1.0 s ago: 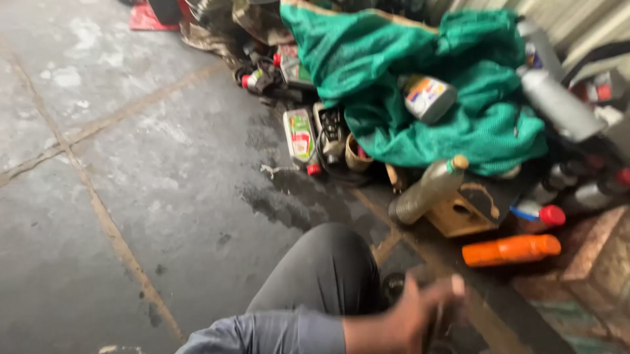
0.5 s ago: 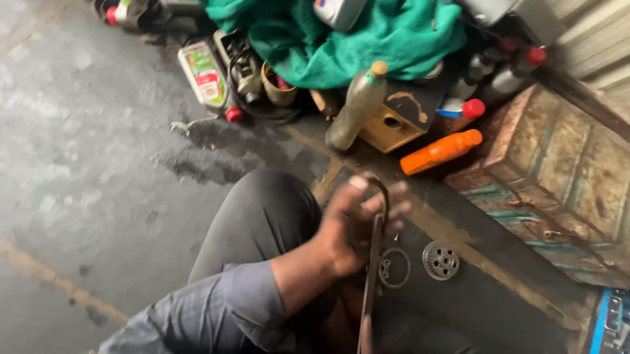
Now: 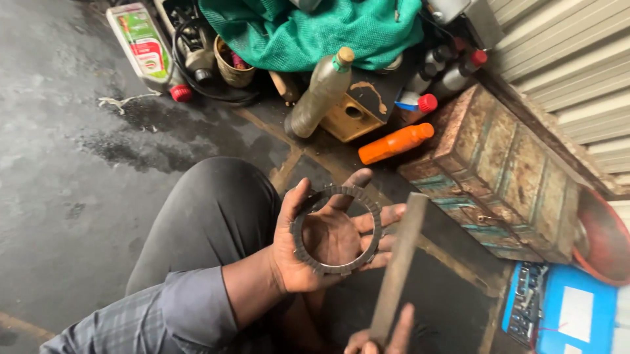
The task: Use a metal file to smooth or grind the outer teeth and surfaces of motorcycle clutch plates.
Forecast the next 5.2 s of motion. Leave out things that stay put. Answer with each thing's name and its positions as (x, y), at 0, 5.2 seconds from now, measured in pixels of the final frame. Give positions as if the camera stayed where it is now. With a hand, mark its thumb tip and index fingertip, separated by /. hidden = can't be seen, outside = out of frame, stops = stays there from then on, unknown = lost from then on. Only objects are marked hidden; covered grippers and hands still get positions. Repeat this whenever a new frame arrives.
toothed clutch plate ring: (337, 229) (366, 241)
left hand: (300, 175)/(365, 171) (346, 223)/(394, 212)

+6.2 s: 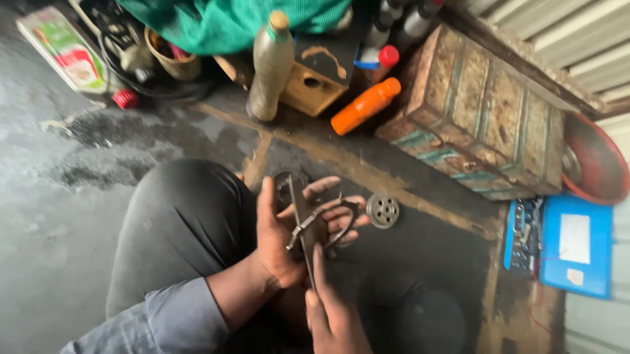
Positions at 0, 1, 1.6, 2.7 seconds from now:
toothed clutch plate ring: (324, 226) (316, 212) (331, 224) (310, 202)
flat metal file: (307, 234) (303, 222) (313, 214) (315, 251)
left hand: (273, 175)/(350, 186) (263, 166)/(333, 179) (273, 176)/(329, 182) (268, 160)/(333, 161)
right hand: (316, 299)/(319, 255) (309, 282)/(315, 245) (310, 273)/(316, 236) (324, 300)/(326, 265)

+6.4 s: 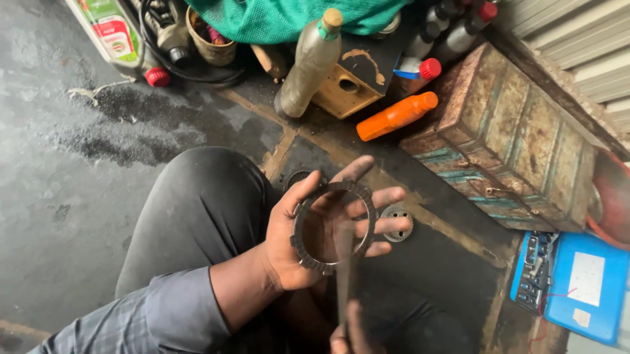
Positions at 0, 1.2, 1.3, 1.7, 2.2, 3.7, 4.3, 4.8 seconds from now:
toothed clutch plate ring: (334, 226) (345, 247) (346, 253) (338, 238) (354, 249) (348, 223) (354, 246) (356, 244)
flat metal file: (345, 280) (328, 276) (326, 276) (326, 294) (334, 253) (333, 269) (336, 286) (330, 294)
left hand: (314, 168)/(376, 162) (298, 178)/(395, 213) (308, 191)/(396, 216) (271, 177)/(378, 191) (286, 180)/(393, 203) (275, 163)/(383, 185) (315, 223)/(412, 216) (320, 219)/(394, 197)

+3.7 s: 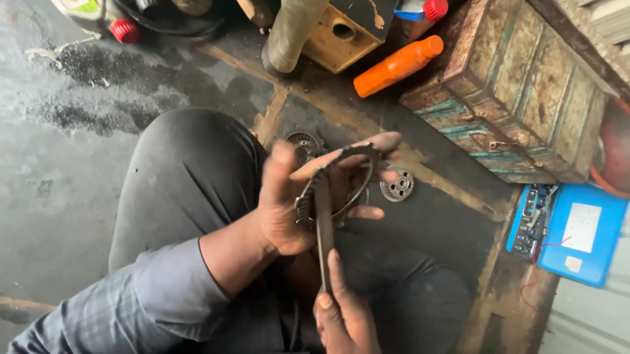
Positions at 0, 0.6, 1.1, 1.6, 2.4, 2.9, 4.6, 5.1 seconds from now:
toothed clutch plate ring: (336, 185) (340, 210) (343, 207) (362, 210) (367, 222) (337, 205) (342, 223) (361, 213)
flat metal file: (325, 234) (327, 251) (323, 258) (327, 200) (343, 191) (317, 213) (410, 292) hidden
left hand: (248, 120)/(374, 142) (293, 186)/(405, 175) (301, 181)/(386, 155) (322, 179)/(398, 169) (324, 183)/(405, 185) (294, 142)/(396, 187) (292, 171)/(408, 179) (312, 184)/(408, 157)
right hand: (321, 304)/(329, 258) (331, 309)/(334, 277) (323, 307)/(325, 277) (315, 292)/(319, 250) (335, 287)/(340, 241) (320, 286)/(325, 241) (381, 325)/(385, 302) unknown

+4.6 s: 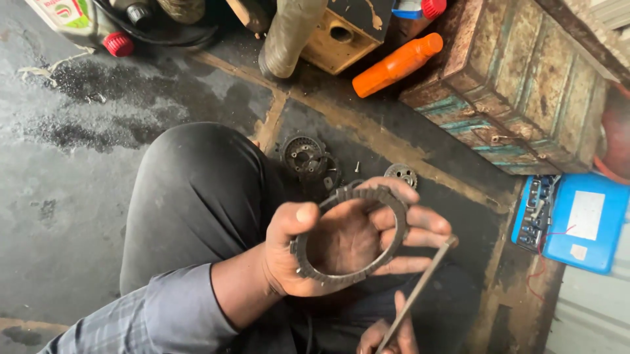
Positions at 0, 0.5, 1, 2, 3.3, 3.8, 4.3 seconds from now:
toothed clutch plate ring: (349, 237) (368, 227) (390, 249) (374, 247) (344, 208) (339, 185) (362, 228)
flat metal file: (417, 293) hidden hidden (329, 200) hidden (316, 228) (317, 235)
left hand: (298, 188)/(415, 189) (319, 202)/(413, 166) (348, 242)/(414, 193) (356, 231)/(394, 203) (337, 216)/(365, 158) (318, 181)/(333, 135) (335, 200)/(362, 169)

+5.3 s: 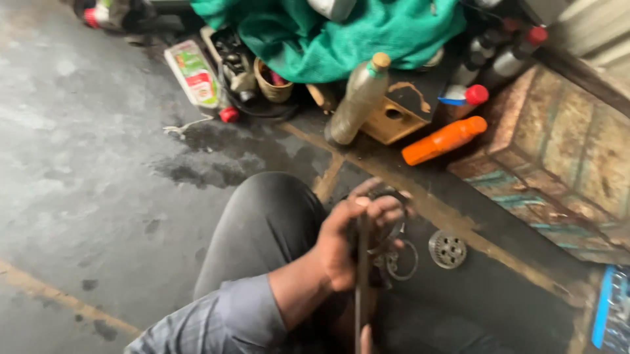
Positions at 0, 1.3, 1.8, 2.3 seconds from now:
toothed clutch plate ring: (377, 226) (394, 245) (400, 250) (404, 257)
flat metal file: (362, 280) hidden (367, 208) (360, 246)
left hand: (383, 221)/(402, 191) (382, 216)/(398, 203) (384, 228)/(407, 210) (394, 248)/(407, 201)

